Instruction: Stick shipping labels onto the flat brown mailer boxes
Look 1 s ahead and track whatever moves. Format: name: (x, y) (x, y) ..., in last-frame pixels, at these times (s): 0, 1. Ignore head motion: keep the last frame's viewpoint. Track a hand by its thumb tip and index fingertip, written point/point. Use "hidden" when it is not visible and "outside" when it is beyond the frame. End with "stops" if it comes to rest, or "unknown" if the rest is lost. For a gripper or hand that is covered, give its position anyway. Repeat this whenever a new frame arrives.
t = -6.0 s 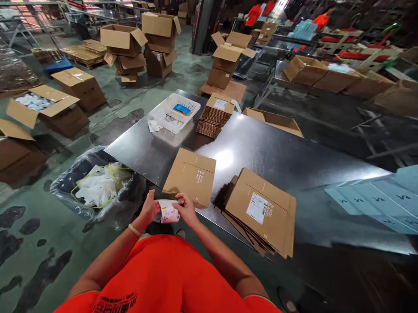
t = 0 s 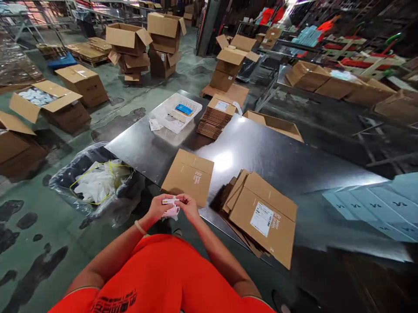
strip of white shipping labels: (170, 209) (183, 192)
left hand: (176, 207)/(174, 199) (184, 209)/(183, 207)
right hand: (174, 200)/(176, 199) (195, 173)/(194, 175)

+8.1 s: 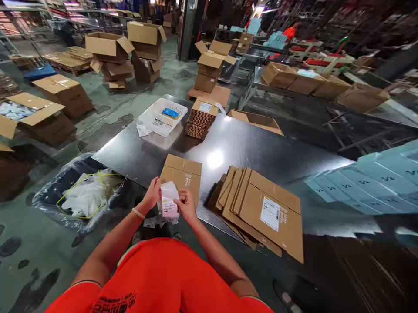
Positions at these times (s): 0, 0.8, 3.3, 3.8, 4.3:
strip of white shipping labels: (169, 202) (172, 205) (170, 205) (175, 196) (163, 214)
left hand: (166, 180)/(163, 178) (175, 202)/(175, 195) (177, 204)/(174, 196) (179, 210)/(177, 208) (165, 214)/(164, 216)
right hand: (171, 200)/(176, 197) (176, 197)/(176, 199) (175, 196)/(176, 196) (184, 180)/(183, 182) (172, 184)/(175, 174)

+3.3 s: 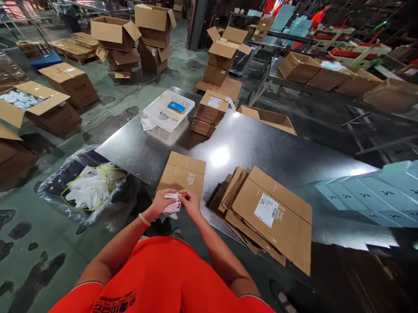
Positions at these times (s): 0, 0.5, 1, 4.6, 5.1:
strip of white shipping labels: (172, 204) (177, 195) (164, 211) (164, 205) (181, 205)
flat brown mailer box: hidden hidden hidden (190, 174) (280, 214)
left hand: (178, 204)/(176, 195) (180, 209)/(179, 206) (166, 212)/(165, 213) (169, 196)/(170, 189) (185, 203)/(188, 187)
right hand: (177, 195)/(178, 195) (187, 179)/(186, 181) (174, 182)/(178, 172) (210, 183)/(212, 179) (224, 205)/(229, 200)

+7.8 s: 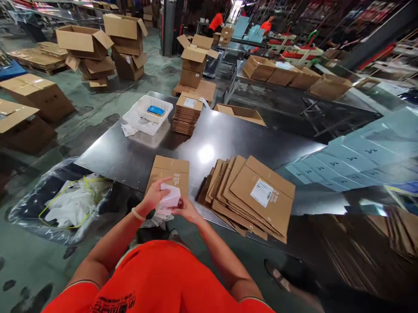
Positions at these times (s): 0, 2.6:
strip of white shipping labels: (168, 199) (159, 211)
flat brown mailer box: (169, 175) (200, 164)
left hand: (172, 191)/(172, 179) (162, 198)/(163, 195)
right hand: (174, 206)/(175, 197) (220, 178)/(226, 171)

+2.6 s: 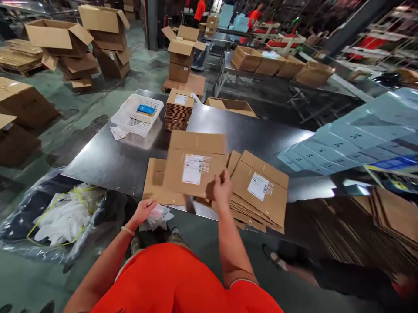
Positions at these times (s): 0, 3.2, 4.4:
strip of white shipping labels: (157, 217) (165, 207) (162, 207)
left hand: (159, 203)/(159, 199) (168, 200)/(168, 188) (165, 208)/(163, 200)
right hand: (216, 176)/(221, 168) (176, 211)/(178, 202) (164, 201)/(165, 201)

